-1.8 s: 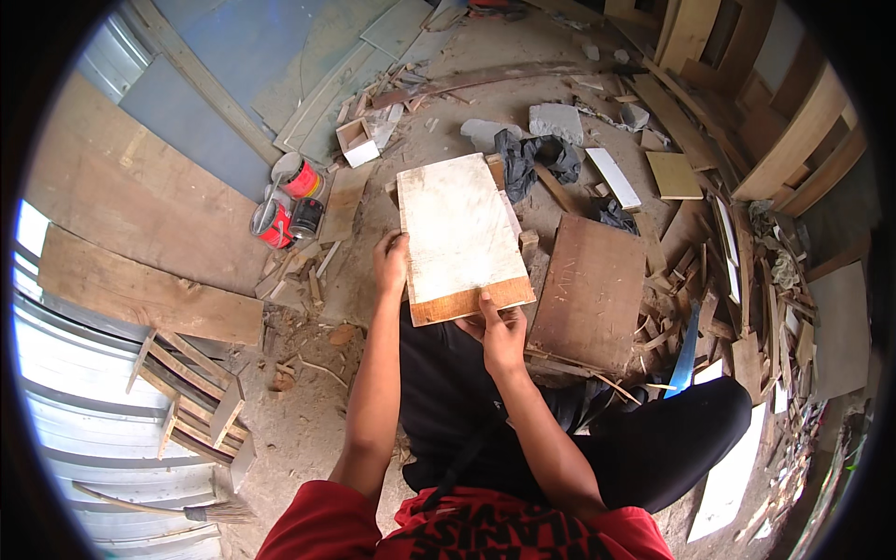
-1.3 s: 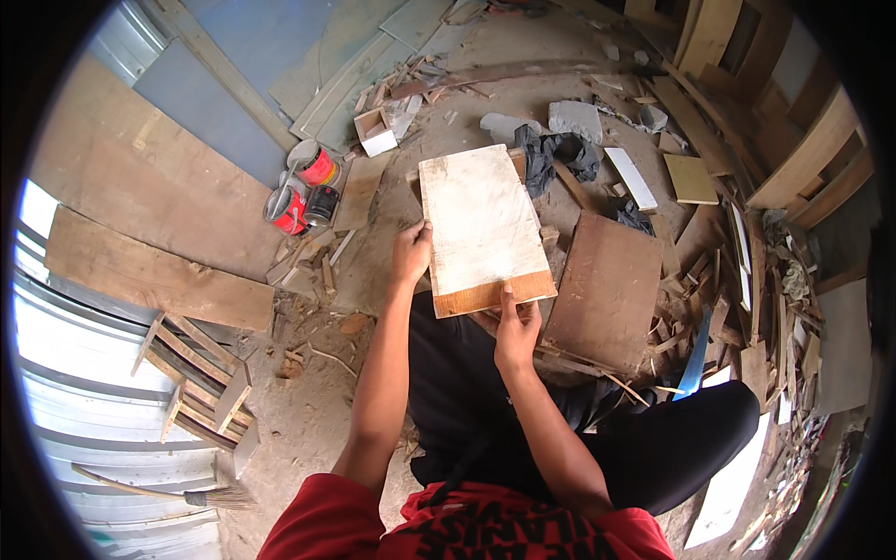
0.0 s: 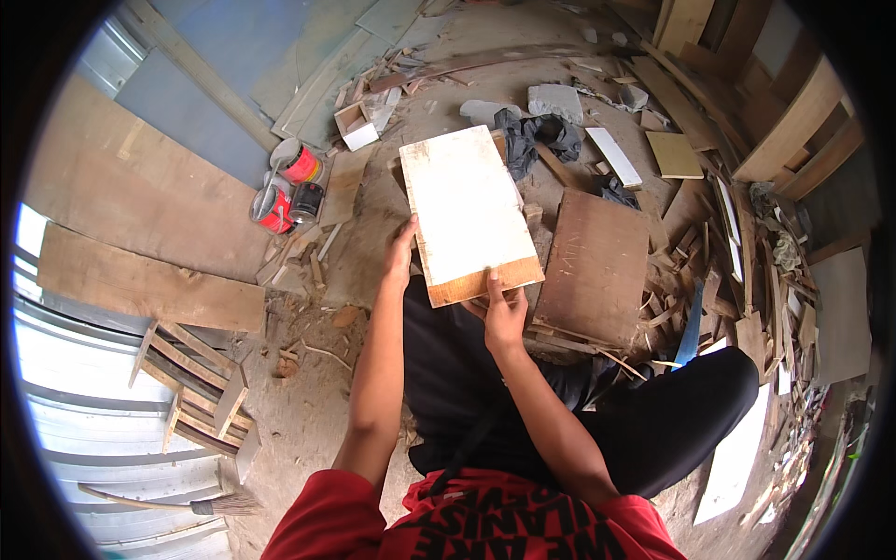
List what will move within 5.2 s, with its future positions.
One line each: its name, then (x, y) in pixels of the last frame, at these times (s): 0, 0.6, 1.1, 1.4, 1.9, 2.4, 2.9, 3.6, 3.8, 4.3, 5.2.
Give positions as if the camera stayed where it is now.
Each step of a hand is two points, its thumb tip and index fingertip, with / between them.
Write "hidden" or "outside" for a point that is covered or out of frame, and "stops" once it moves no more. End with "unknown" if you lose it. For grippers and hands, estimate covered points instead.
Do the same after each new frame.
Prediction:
pale plywood panel with brown strip: (468, 214) (469, 216) (470, 217) (471, 213) (472, 216) (471, 217) (469, 220) (482, 194) (491, 221) (468, 254) (480, 256)
small wooden stool frame: hidden hidden hidden hidden hidden hidden hidden (438, 228) (435, 233) (472, 215) (463, 218)
left hand: (414, 216)/(418, 219) (416, 217)/(420, 222) (416, 217)/(423, 225) (421, 218)/(425, 224) (428, 201)/(422, 219) (429, 196)/(407, 199) (502, 164)/(484, 140) (389, 222)/(383, 222) (408, 231)/(410, 232) (415, 247)/(425, 245) (382, 248)/(421, 245)
right hand: (494, 272)/(493, 267) (497, 270)/(495, 264) (498, 270)/(496, 264) (498, 273)/(497, 266) (498, 270)/(497, 269) (519, 254)/(518, 256) (516, 263)/(514, 265) (514, 241)/(513, 258) (530, 249)/(526, 267) (525, 291)/(517, 288) (525, 282)/(520, 277)

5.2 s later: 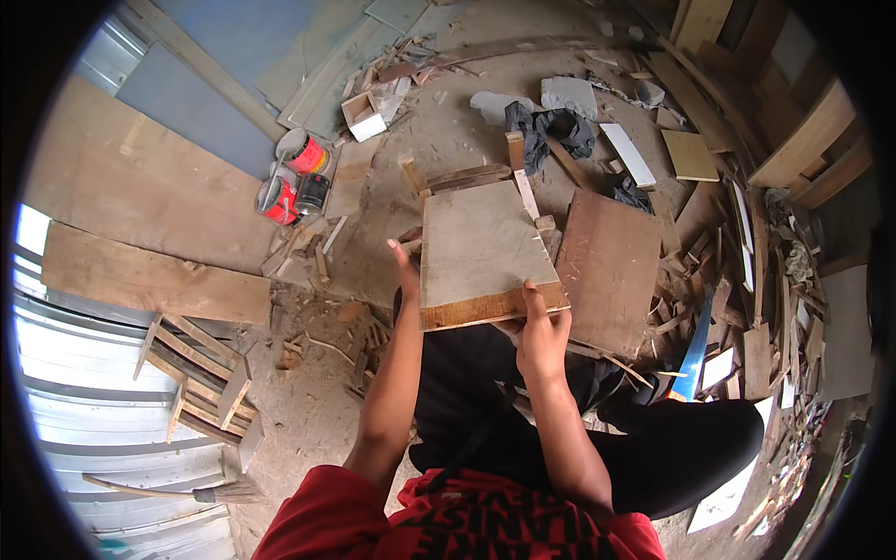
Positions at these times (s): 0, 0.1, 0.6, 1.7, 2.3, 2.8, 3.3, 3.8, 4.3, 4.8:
pale plywood panel with brown strip: (489, 253) (489, 248) (487, 211) (545, 258) (516, 247) (507, 244) (503, 240) (503, 232) (505, 239) (503, 245)
small wooden stool frame: (475, 210) (476, 205) (479, 215) (472, 158) (469, 157) (468, 156) (467, 158) (472, 162) (481, 172) (479, 177)
left hand: (390, 239)/(430, 236) (400, 233)/(438, 233) (414, 233)/(444, 232) (431, 152)/(412, 171) (431, 155)/(416, 175) (428, 153)/(412, 174) (430, 159)/(421, 177) (435, 167)/(425, 180) (442, 188)/(437, 201) (441, 200)/(439, 207)
right hand: (534, 283)/(529, 276) (536, 275)/(530, 269) (541, 273)/(528, 259) (632, 284)/(629, 274) (578, 277)/(585, 271) (568, 273)/(573, 271) (562, 267)/(561, 265) (556, 250)/(553, 248) (547, 258)/(544, 259) (546, 260)/(545, 257)

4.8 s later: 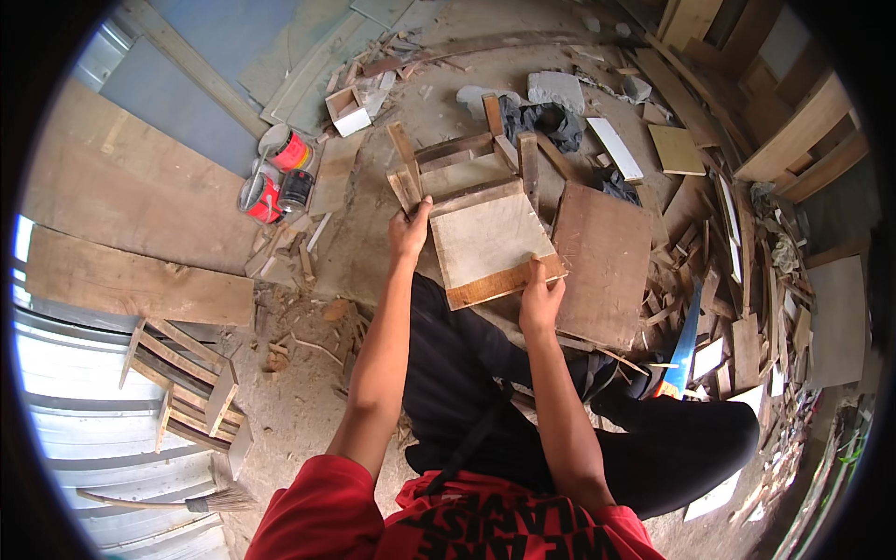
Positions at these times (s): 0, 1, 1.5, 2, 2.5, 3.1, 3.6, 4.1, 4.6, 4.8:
pale plywood panel with brown strip: (493, 245) (490, 231) (486, 229) (488, 256) (497, 264) (508, 294) (551, 319) (550, 272) (544, 261) (533, 247)
left hand: (428, 200)/(425, 207) (427, 191)/(422, 203) (425, 186)/(411, 198) (432, 174)/(427, 165) (512, 217)/(491, 201) (505, 172)/(476, 168) (521, 192)/(514, 185) (438, 188)/(453, 207) (425, 191)/(448, 211) (430, 193)/(449, 211)
right hand: (537, 259)/(535, 256) (534, 240)/(532, 239) (523, 236)/(529, 237) (518, 264)/(523, 260) (517, 277)/(522, 269) (540, 358)/(552, 331) (604, 373)/(612, 360) (623, 310)/(616, 297) (607, 298)/(604, 285) (590, 284)/(589, 273)

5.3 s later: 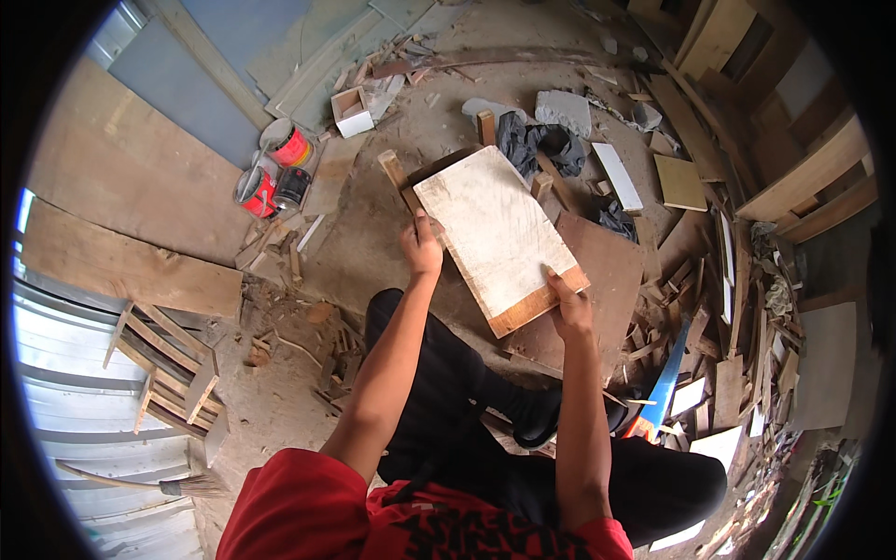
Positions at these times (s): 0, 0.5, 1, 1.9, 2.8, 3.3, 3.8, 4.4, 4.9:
pale plywood panel with brown strip: (497, 235) (499, 237) (584, 243) (593, 293) (596, 304) stops
small wooden stool frame: (459, 179) (461, 179) (468, 199) stops
hand saw with orange handle: (658, 395) (658, 395) (658, 395) (660, 393) (678, 391) (657, 344) (653, 349) (655, 346) (663, 314)
left hand: (418, 209)/(438, 226) (418, 211)/(436, 226) (415, 208)/(423, 214) (596, 325)/(599, 294) (611, 316)/(616, 289) (619, 304)/(626, 275) (623, 308)/(628, 276) (622, 313)/(632, 280) (625, 320)/(633, 286)
right hand: (551, 270)/(553, 261) (549, 270)/(550, 266) (606, 318)/(607, 309) (627, 435)/(634, 431) (665, 423)/(663, 421) (629, 384)/(636, 383) (624, 392)/(632, 394) (627, 378)/(636, 383) (652, 350)/(655, 356)

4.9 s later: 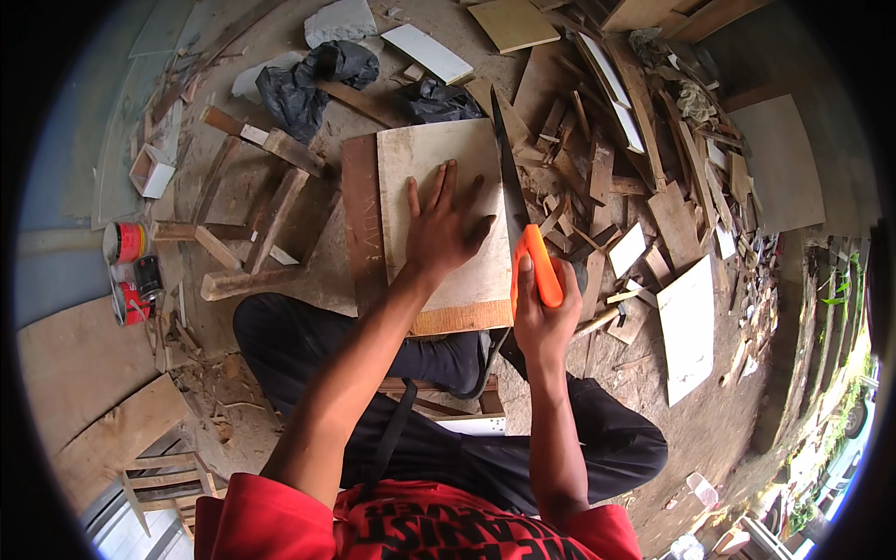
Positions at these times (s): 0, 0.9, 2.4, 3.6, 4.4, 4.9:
pale plywood panel with brown strip: (448, 227) (443, 228) (458, 159) (446, 264) (453, 268) (454, 267)
hand saw with orange handle: (518, 210) (507, 231) (580, 353) (543, 299) (543, 285) (530, 291)
left hand: (490, 220)/(480, 176) (481, 211)/(477, 176) (497, 66)/(461, 30) (489, 195)/(485, 162) (493, 199)/(489, 171) (496, 200)/(495, 169)
right hand: (526, 262)/(539, 262) (512, 300)/(518, 298) (542, 383)/(533, 382) (517, 332)/(525, 330) (527, 330)/(539, 332) (528, 351)/(538, 348)

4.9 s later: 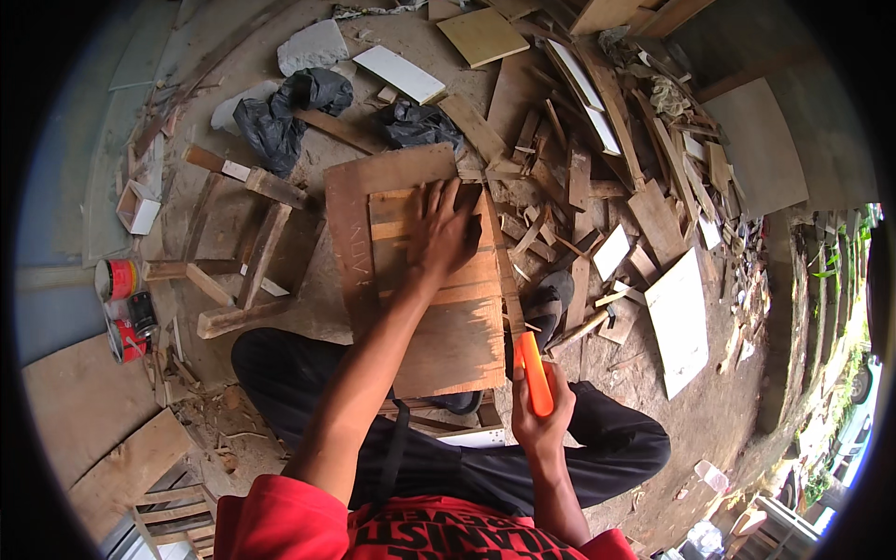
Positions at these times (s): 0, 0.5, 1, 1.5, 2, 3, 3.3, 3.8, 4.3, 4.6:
hand saw with orange handle: (514, 308) (510, 299) (495, 223) (503, 228) (513, 323) (496, 205) (517, 303) (516, 330) (495, 200) (523, 330)
left hand: (476, 218)/(473, 187) (479, 219)/(474, 193) (471, 219)/(462, 191) (477, 217)/(471, 189) (465, 218)/(461, 197) (474, 216)/(471, 191) (474, 216)/(462, 195) (458, 216)/(459, 196) (469, 208)/(464, 187) (464, 214)/(465, 188)
right hand: (519, 365)/(529, 360) (505, 359)/(519, 353) (491, 267)/(505, 269) (502, 273)/(515, 275) (516, 385)/(523, 376) (501, 255)/(513, 255) (523, 349)/(533, 346) (523, 389)/(532, 384) (505, 241)/(514, 246) (532, 385)/(541, 378)

